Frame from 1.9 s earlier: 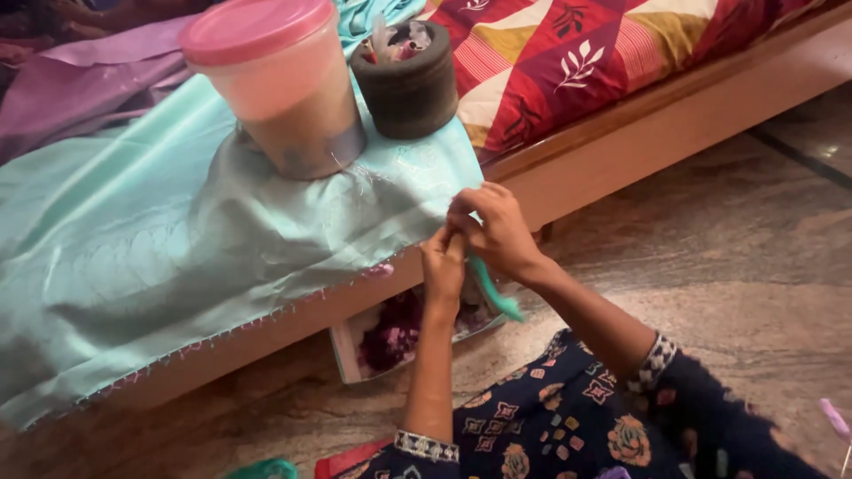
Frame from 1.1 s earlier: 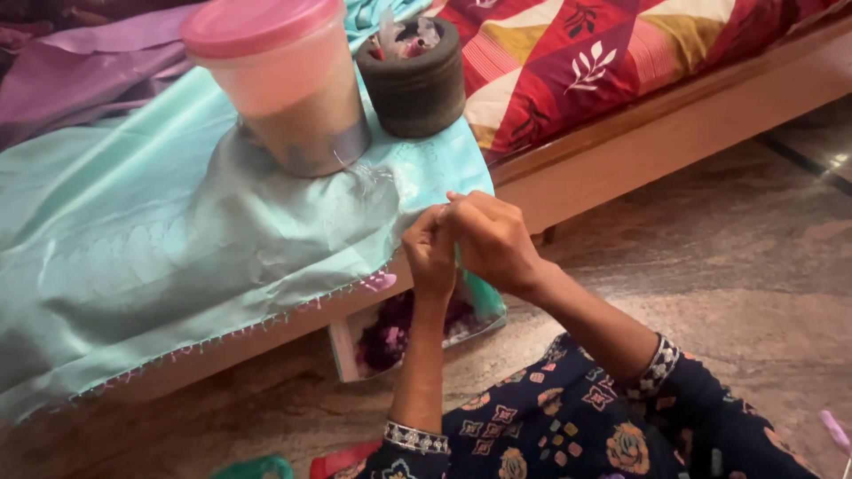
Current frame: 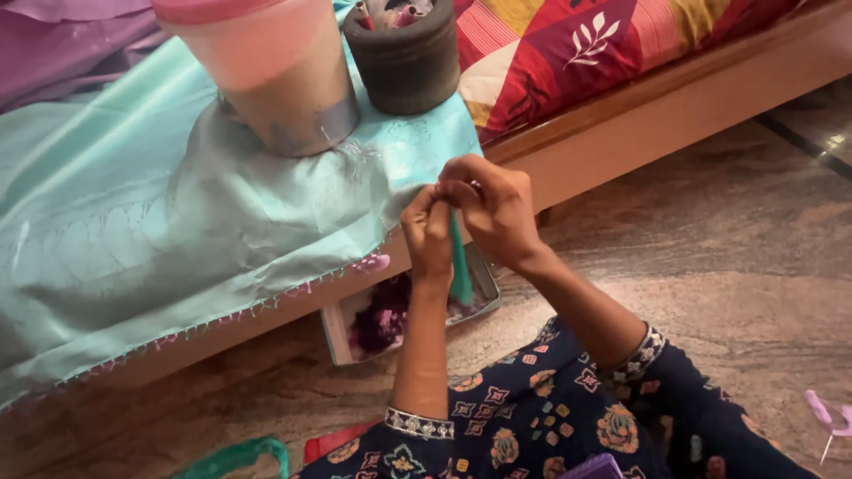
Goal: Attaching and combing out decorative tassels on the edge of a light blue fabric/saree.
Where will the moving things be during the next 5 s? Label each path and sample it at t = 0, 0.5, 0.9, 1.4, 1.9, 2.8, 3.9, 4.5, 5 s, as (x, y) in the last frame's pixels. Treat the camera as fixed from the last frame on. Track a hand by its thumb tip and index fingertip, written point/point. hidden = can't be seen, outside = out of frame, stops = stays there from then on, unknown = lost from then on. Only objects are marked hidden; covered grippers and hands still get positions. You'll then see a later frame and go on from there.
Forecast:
green silk thread tassel: (459, 263) (472, 267) (471, 271) (480, 256) (474, 277) (477, 272) (473, 265) (474, 278) (480, 267)
right hand: (452, 179)/(448, 179) (454, 180)/(450, 179) (460, 184)/(455, 181) (469, 174)/(461, 171) (465, 173)/(464, 170) (456, 186)/(447, 185) (449, 180)/(440, 179) (450, 196)/(440, 188) (453, 182)/(443, 179)

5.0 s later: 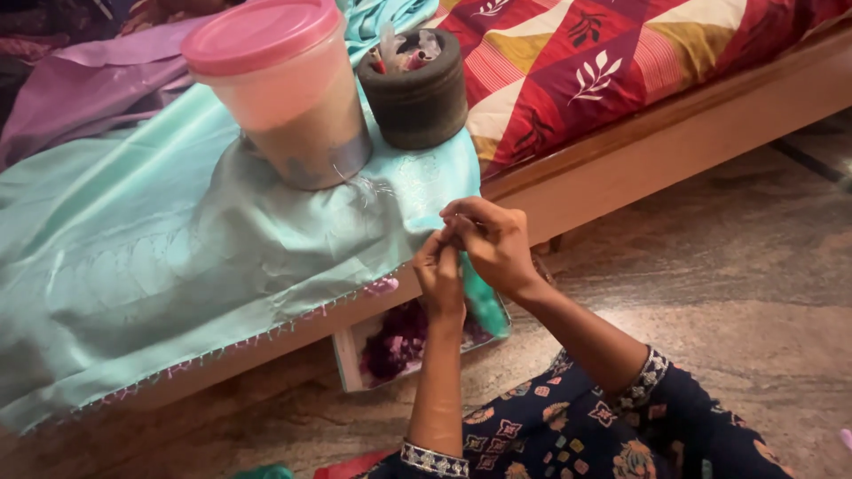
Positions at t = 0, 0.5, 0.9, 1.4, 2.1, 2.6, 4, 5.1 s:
green silk thread tassel: (483, 298) (479, 298) (476, 300) (489, 291) (512, 291) (469, 303) (478, 280) (473, 281)
left hand: (452, 242)/(462, 232) (454, 244)/(466, 239) (449, 234)/(462, 228) (461, 239)/(472, 241) (455, 250)/(469, 239) (438, 225)/(457, 229) (443, 218)/(458, 232) (448, 229)/(467, 241)
right hand: (456, 219)/(447, 216) (458, 218)/(449, 215) (456, 233)/(447, 226) (468, 224)/(461, 221) (462, 224)/(459, 222) (448, 223)/(441, 216) (452, 209)/(448, 209) (434, 168)/(434, 165)

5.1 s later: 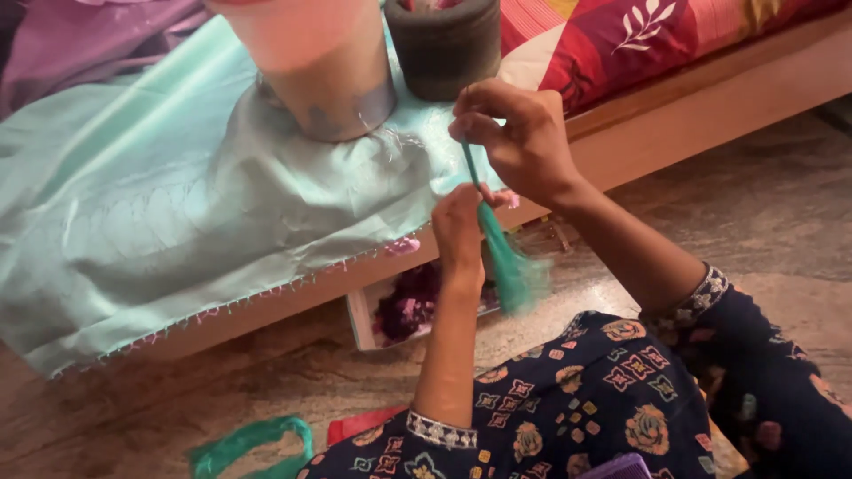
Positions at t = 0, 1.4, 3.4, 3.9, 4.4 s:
green silk thread tassel: (495, 239) (493, 199) (485, 128) (483, 126) (547, 212)
left hand: (471, 184)/(490, 197) (488, 192)/(506, 197) (480, 208)/(495, 215) (480, 208)/(493, 198) (467, 219)/(454, 216)
right hand: (462, 114)/(463, 110) (483, 8)/(472, 22) unknown

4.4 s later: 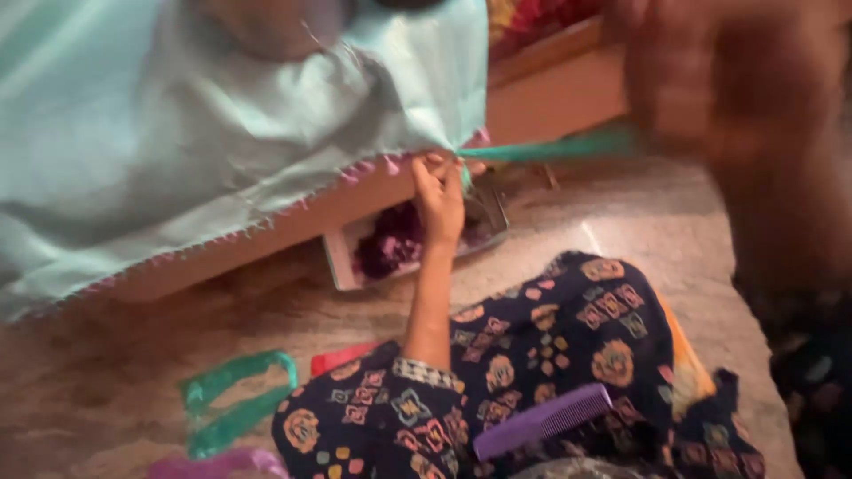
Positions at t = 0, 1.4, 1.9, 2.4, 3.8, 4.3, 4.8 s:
green silk thread tassel: (539, 150) (493, 231) (493, 220) (483, 231) (483, 205) (491, 207) (484, 194)
purple plastic comb: (543, 420) (543, 420) (543, 420) (543, 420) (543, 420) (543, 420) (498, 440)
metal sewing needle: hidden (534, 293) (530, 291) (517, 298) hidden hidden hidden
left hand: (457, 163)/(444, 159) (473, 157)/(462, 159) (474, 152)/(462, 157) (467, 162)/(456, 165) (469, 159)/(477, 161) (469, 157)/(476, 156) (471, 148)/(478, 151)

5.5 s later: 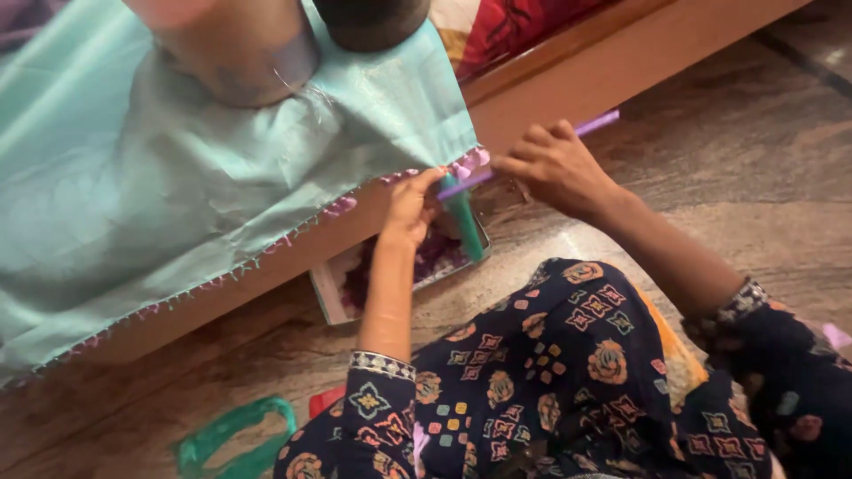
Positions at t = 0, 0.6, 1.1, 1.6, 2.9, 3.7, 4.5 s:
green silk thread tassel: (465, 221) (457, 220) (461, 223) (456, 226) (455, 230) (451, 233) (459, 228)
purple plastic comb: (528, 156) (518, 163) (509, 148) (509, 153) (532, 200) (530, 182) (535, 189)
right hand: (517, 175)/(496, 166) (511, 182)/(489, 176) (502, 169)/(479, 166) (506, 173)/(482, 166) (499, 197)/(478, 195) (498, 178)/(486, 184) (495, 179)/(482, 185)

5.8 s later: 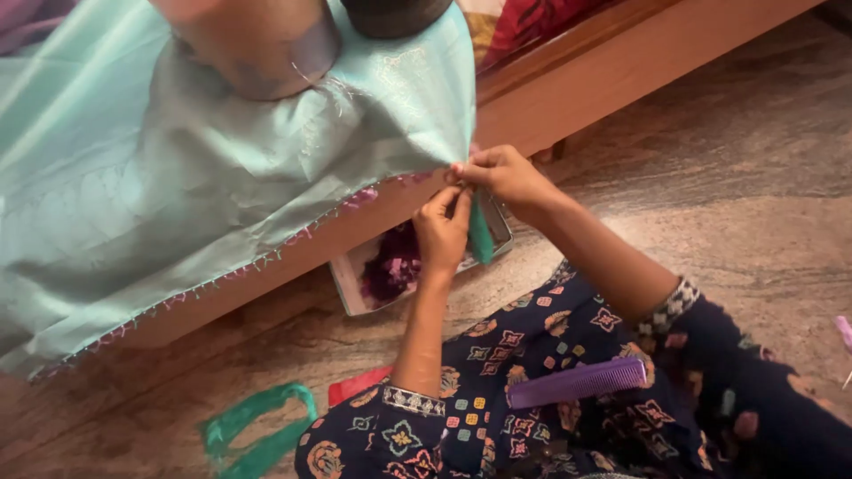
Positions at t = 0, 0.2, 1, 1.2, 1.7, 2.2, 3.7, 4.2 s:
green silk thread tassel: (479, 229) (485, 214) (485, 218) (488, 215) (490, 214) (494, 212) (489, 195) (482, 203)
purple plastic comb: (578, 383) (578, 383) (578, 383) (578, 383) (578, 383) (578, 383) (537, 247) (579, 156)
left hand: (468, 190)/(466, 187) (457, 188)/(450, 182) (449, 171)/(452, 172) (457, 172)/(460, 175) (452, 175)/(458, 177) (461, 172)/(466, 176) (464, 153)/(474, 154) (461, 152)/(468, 152)
right hand: (456, 170)/(449, 182) (468, 176)/(460, 185) (471, 184)/(464, 198) (473, 182)/(464, 194) (475, 181)/(466, 193) (477, 180)/(467, 190) (544, 268)/(509, 250) (550, 168)/(524, 168)

